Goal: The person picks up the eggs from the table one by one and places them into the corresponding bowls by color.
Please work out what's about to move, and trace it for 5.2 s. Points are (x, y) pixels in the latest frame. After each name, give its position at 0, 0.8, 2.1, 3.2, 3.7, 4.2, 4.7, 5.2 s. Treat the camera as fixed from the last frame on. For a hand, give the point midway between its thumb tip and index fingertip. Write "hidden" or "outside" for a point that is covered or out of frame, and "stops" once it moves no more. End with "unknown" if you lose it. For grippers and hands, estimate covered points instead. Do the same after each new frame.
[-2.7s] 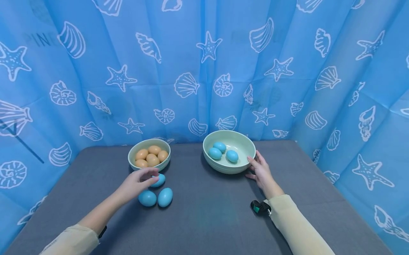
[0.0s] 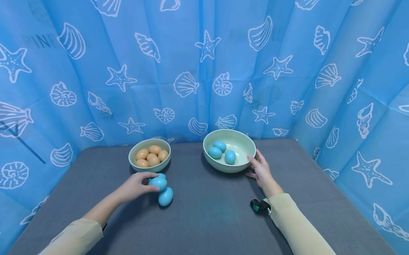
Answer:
blue egg: (158, 184) (169, 171) (191, 162) (209, 155) (216, 153) (223, 155) (234, 159) (234, 159)
left hand: (164, 182) (174, 169) (196, 161) (213, 154) (220, 151) (228, 154) (230, 160) (214, 154)

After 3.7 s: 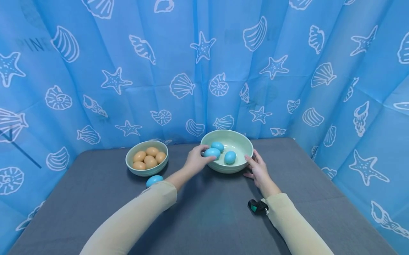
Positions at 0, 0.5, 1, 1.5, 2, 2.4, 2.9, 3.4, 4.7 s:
blue egg: (212, 154) (219, 156) (230, 160) stops
blue egg: (164, 199) (164, 199) (164, 199) (164, 199) (164, 199) (164, 199) (164, 199) (164, 199) (167, 191)
left hand: (217, 152) (225, 155) (227, 161) (212, 155) (184, 161) (174, 176) (168, 187) (168, 196) (174, 190)

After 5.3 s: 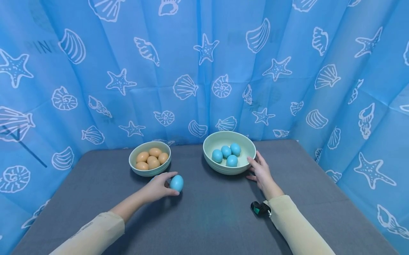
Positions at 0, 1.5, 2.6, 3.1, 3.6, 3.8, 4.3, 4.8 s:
blue egg: (176, 183) (191, 170) (203, 164) (212, 159) (220, 155) (220, 157) (226, 162) (226, 162)
left hand: (182, 182) (197, 168) (208, 162) (217, 158) (226, 154) (226, 155) (224, 159) (205, 165)

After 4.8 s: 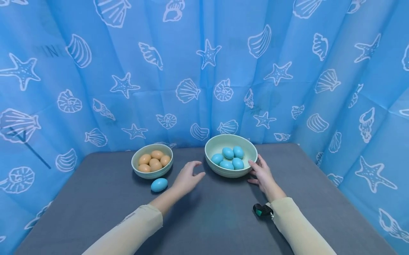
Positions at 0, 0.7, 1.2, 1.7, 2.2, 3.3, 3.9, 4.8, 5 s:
blue egg: (159, 185) (159, 185) (159, 185) (159, 183) (160, 185) (184, 175) (194, 171) (203, 167) (205, 167)
left hand: (207, 168) (159, 179) (157, 183) (163, 185) (164, 187) (189, 177) (199, 173) (207, 168) (209, 167)

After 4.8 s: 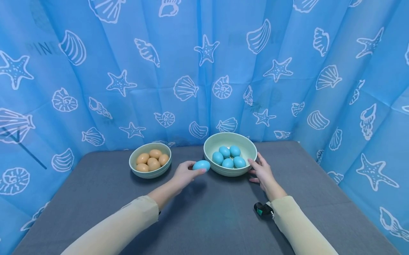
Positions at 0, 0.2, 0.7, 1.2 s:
blue egg: (201, 166) (204, 166) (207, 162) (215, 157)
left hand: (206, 166) (208, 166) (212, 162) (219, 156)

